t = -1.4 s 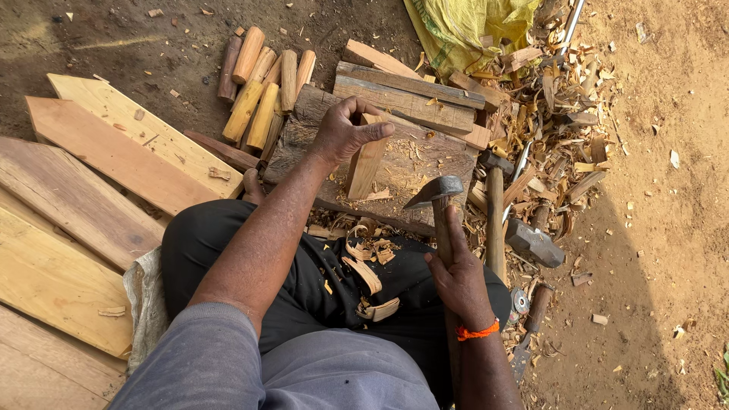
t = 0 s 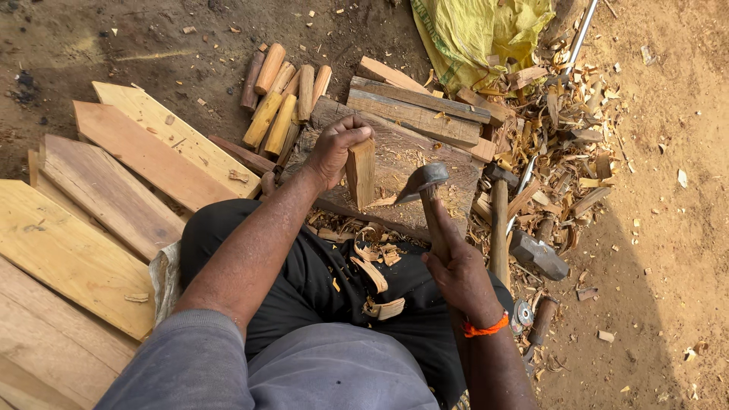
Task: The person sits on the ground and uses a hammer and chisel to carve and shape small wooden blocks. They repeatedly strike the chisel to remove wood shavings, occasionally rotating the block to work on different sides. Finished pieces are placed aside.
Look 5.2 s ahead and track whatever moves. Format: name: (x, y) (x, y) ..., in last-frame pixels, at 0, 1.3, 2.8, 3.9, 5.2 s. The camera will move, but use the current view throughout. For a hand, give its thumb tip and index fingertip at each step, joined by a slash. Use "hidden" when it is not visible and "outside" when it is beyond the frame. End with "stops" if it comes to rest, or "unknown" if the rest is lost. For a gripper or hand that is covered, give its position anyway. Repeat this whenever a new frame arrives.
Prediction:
adze with long wooden handle: (439, 230) (454, 205) (459, 211) (405, 212) (519, 213)
right hand: (426, 256)/(443, 198) (424, 231)/(456, 166) (433, 232)/(470, 166) (400, 235)/(405, 175) (446, 242)/(501, 176)

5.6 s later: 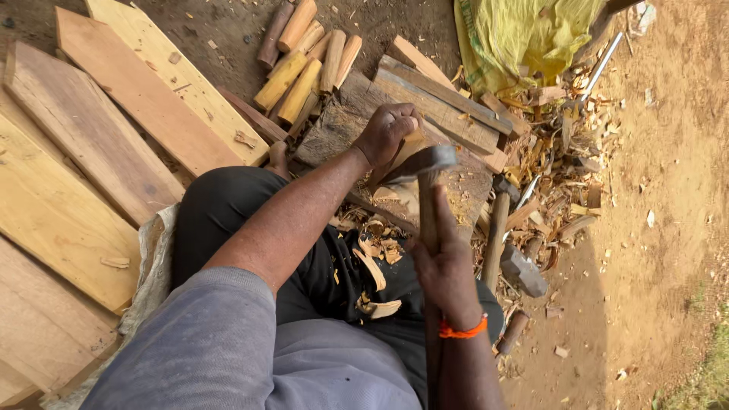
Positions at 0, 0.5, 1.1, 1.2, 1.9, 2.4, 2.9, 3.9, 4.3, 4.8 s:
adze with long wooden handle: (431, 222) (426, 226) (441, 231) (499, 234) (468, 251) (482, 274) stops
small rectangular wooden block: (398, 157) (404, 158) (393, 150) (391, 150) (396, 131) (404, 131) (405, 132) (402, 154) (417, 168) (421, 170)
bunch of curled wood shavings: (375, 280) (375, 280) (375, 280) (375, 280) (375, 280) (382, 262) (373, 265) (392, 276) (360, 260) (374, 259)
left hand: (409, 114)/(410, 123) (413, 114)/(412, 124) (410, 109)/(412, 118) (406, 108)/(410, 116) (412, 95)/(405, 89) (427, 95)/(410, 75) (430, 101)/(413, 78) (426, 135)/(416, 108) (432, 168)/(432, 130) (437, 175)/(438, 141)
right hand: (417, 230)/(443, 171) (413, 239)/(437, 180) (425, 251)/(457, 198) (466, 260)/(524, 212) (463, 235)/(488, 203) (364, 251)/(379, 215) (367, 235)/(373, 222) (428, 282)/(434, 244) (366, 258)/(360, 245) (358, 280)/(363, 265)

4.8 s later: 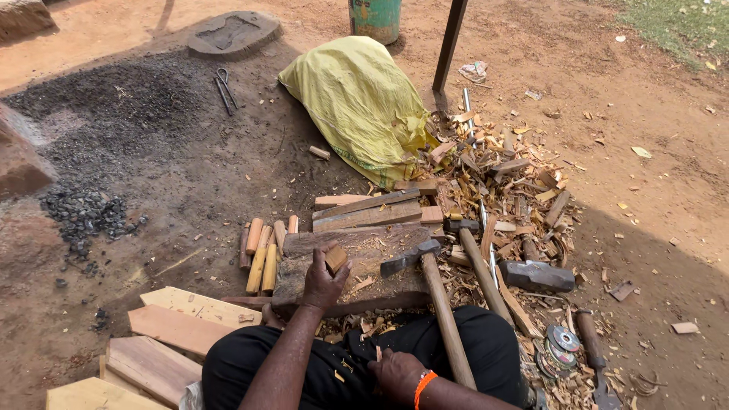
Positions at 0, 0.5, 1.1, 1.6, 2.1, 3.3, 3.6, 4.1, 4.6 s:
adze with long wooden handle: (441, 302) (441, 302) (418, 317) (440, 297) (442, 305) (444, 300) (444, 292) (420, 290) (420, 288)
small rectangular wooden block: (337, 268) (316, 273) (317, 267) (331, 256) (323, 259) (325, 267) (309, 260) (343, 257) (330, 262)
bunch of curled wood shavings: (379, 358) (444, 224) hidden hidden hidden hidden hidden hidden hidden
left hand: (351, 263)/(334, 244) (327, 274)/(312, 256) (330, 265)/(313, 246) (340, 251)/(325, 232) (331, 249)/(315, 231) (338, 279)/(323, 254) (288, 252)/(311, 235) (352, 264)/(340, 242) (327, 244)/(327, 236)
right hand: (382, 387)/(383, 370) (451, 269)/(476, 217) (423, 364)/(432, 303) (448, 360)/(455, 299) (430, 327)/(448, 289) (431, 304)/(435, 258) (437, 304)/(418, 255) (420, 306)/(398, 262) (414, 306)/(399, 261)

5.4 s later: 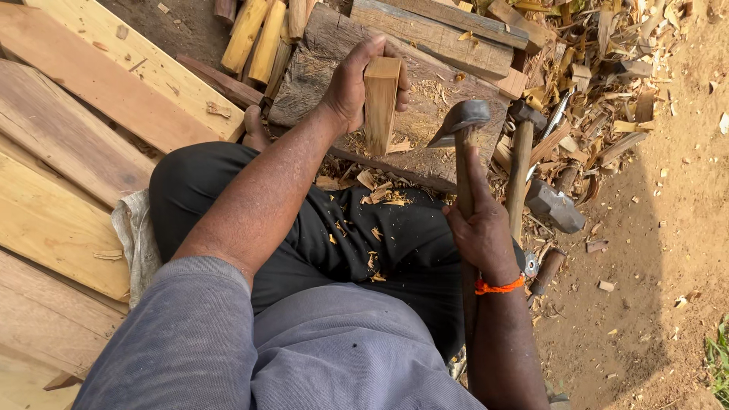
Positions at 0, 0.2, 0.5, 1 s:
adze with long wooden handle: (467, 188) (464, 185) (472, 190) (490, 212)
left hand: (380, 38)/(399, 62) (382, 38)/(403, 64) (381, 45)/(409, 72) (385, 63)/(402, 75)
right hand: (445, 206)/(476, 143) (444, 208)/(471, 146) (449, 203)/(483, 142) (445, 228)/(499, 165)

